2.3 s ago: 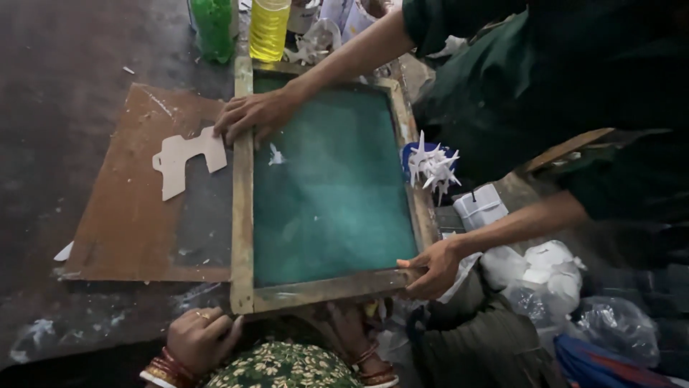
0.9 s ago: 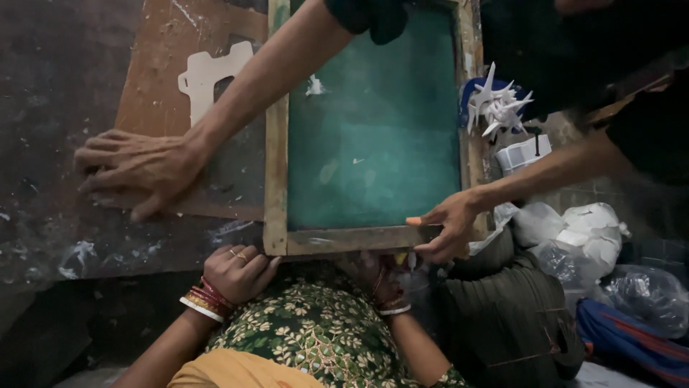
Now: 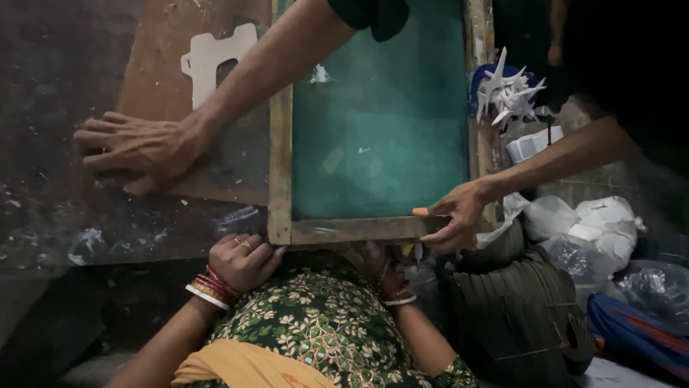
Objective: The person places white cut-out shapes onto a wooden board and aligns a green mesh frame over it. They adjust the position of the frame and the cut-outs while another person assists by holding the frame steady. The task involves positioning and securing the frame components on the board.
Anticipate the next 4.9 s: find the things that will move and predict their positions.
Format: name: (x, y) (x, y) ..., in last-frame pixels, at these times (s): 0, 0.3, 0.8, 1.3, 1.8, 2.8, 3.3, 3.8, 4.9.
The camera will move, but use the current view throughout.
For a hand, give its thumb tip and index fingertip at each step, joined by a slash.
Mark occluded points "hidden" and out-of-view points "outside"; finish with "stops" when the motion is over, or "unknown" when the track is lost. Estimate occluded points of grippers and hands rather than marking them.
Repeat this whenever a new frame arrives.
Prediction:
right hand: (366, 239)/(360, 232) (366, 241)/(360, 241) (360, 243)/(356, 238) (364, 241)/(360, 233) (361, 244)/(355, 237) (394, 240)/(387, 240) (448, 231)/(437, 234) (496, 248)/(479, 252) (398, 259)/(398, 262)

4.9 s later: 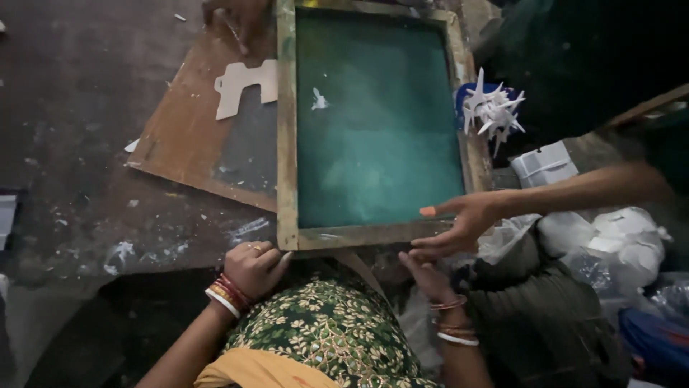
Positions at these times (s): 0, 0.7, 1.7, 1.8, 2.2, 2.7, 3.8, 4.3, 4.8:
wooden frame with green mesh: (377, 119) (377, 119) (377, 119) (377, 119) (377, 119) (361, 108) (418, 93) (519, 77) (512, 92)
right hand: (405, 259)/(406, 262) (391, 252)/(397, 241) (365, 267)/(369, 270) (359, 269)/(360, 271) (324, 255)/(321, 211) (326, 249)/(315, 220) (436, 204)/(453, 174) (582, 174)/(585, 171) (527, 192)/(595, 177)

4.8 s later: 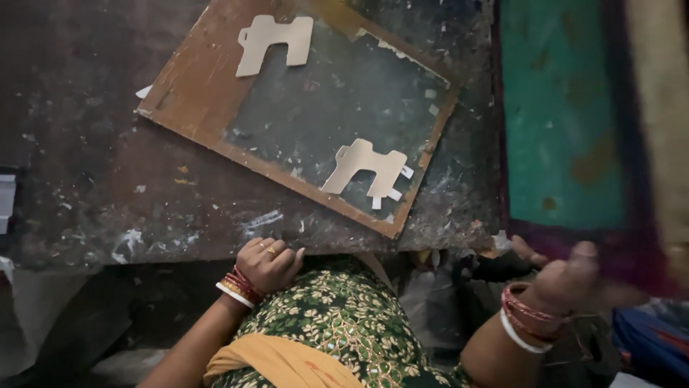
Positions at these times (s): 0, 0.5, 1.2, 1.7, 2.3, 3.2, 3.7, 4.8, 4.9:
wooden frame with green mesh: (587, 119) (475, 95) (440, 111) (431, 121) (428, 124) (425, 113) (425, 116) (436, 127) (462, 119)
left hand: (302, 250)/(284, 264) (298, 252)/(283, 260) (297, 245)/(288, 248) (299, 248)/(288, 251) (309, 260)/(291, 270) (305, 255)/(288, 267) (305, 254)/(288, 267) (301, 264)/(286, 270) (299, 266)/(285, 272)
right hand: (585, 245)/(673, 249) (429, 255)/(468, 228) (348, 253)/(370, 223) (340, 247)/(355, 223) (337, 258)/(346, 234) (334, 253)/(338, 226) (334, 253)/(339, 226) (369, 265)/(390, 233) (438, 266)/(463, 238)

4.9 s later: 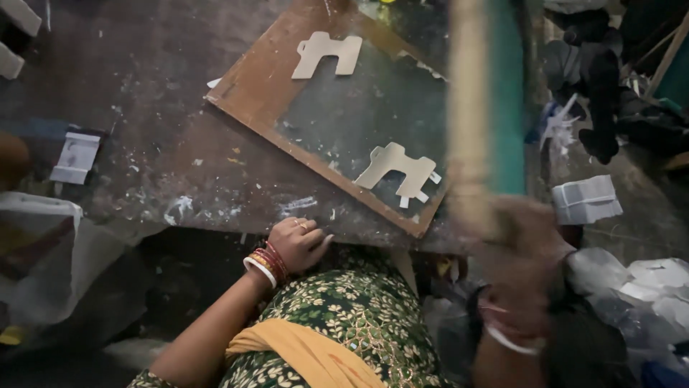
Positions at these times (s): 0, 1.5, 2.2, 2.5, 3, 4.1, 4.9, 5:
wooden frame with green mesh: (490, 102) hidden (612, 123) (612, 123) (612, 123) (600, 98) (430, 113) (431, 110)
brown wooden board with grey patch: (342, 100) (342, 100) (338, 95) (339, 96) (337, 97) (335, 89) (321, 70) (320, 69)
left hand: (329, 237)/(315, 242) (321, 221)/(317, 212) (242, 148)/(221, 102) (242, 148)/(222, 102) (241, 145)/(222, 99) (242, 135)/(221, 89) (239, 118)/(215, 67) (236, 121)/(215, 69)

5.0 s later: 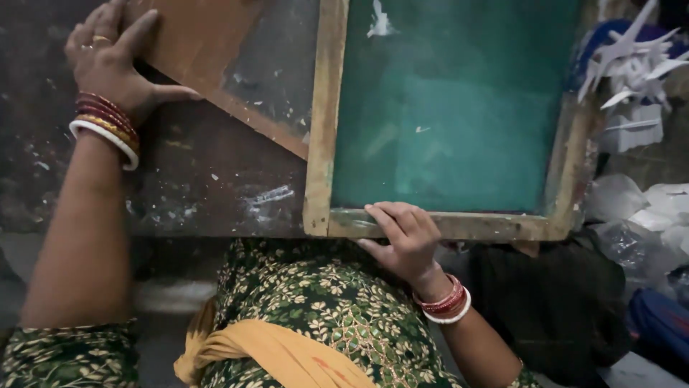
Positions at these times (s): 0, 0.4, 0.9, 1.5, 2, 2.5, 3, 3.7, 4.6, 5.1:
wooden frame with green mesh: (450, 86) (454, 80) (457, 79) (456, 78) (456, 76) (455, 77) (459, 74) (460, 70) (447, 77) (447, 77)
brown wooden board with grey patch: (301, 30) (292, 21) (289, 25) (288, 26) (289, 24) (289, 24) (293, 22) (293, 21) (287, 42) (287, 42)
left hand: (192, 102)/(151, 25) (166, 97)/(125, 29) (158, 96)/(120, 34) (159, 95)/(114, 17) (160, 96)/(113, 17) (159, 94)/(111, 14) (167, 97)/(120, 15) (170, 98)/(127, 19) (160, 114)/(122, 56) (162, 182)/(153, 159)
right hand: (358, 237)/(370, 207) (356, 234)/(369, 201) (357, 232)/(371, 201) (357, 231)/(371, 201) (358, 230)/(371, 200) (358, 230)/(370, 201) (356, 227)/(372, 196) (359, 224)/(373, 194) (360, 229)/(375, 205) (367, 268)/(379, 263)

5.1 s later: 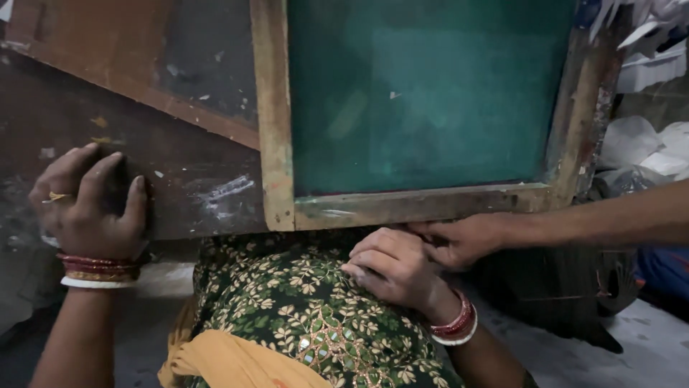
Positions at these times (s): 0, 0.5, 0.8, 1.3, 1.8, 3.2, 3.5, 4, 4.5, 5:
left hand: (127, 194)/(114, 172) (119, 187)/(122, 177) (116, 186)/(122, 178) (128, 192)/(127, 188) (128, 197)/(124, 190) (135, 197)/(129, 192) (135, 200)/(130, 193) (136, 195)/(130, 187) (133, 190)/(128, 183) (139, 186)/(133, 180)
right hand: (346, 269)/(358, 263) (350, 281)/(354, 276) (374, 278)/(363, 269) (426, 219)/(410, 220) (415, 230)/(401, 239) (417, 223)/(401, 229) (413, 228)/(401, 233) (407, 221)/(399, 233) (431, 217)/(408, 229) (439, 211)/(414, 230)

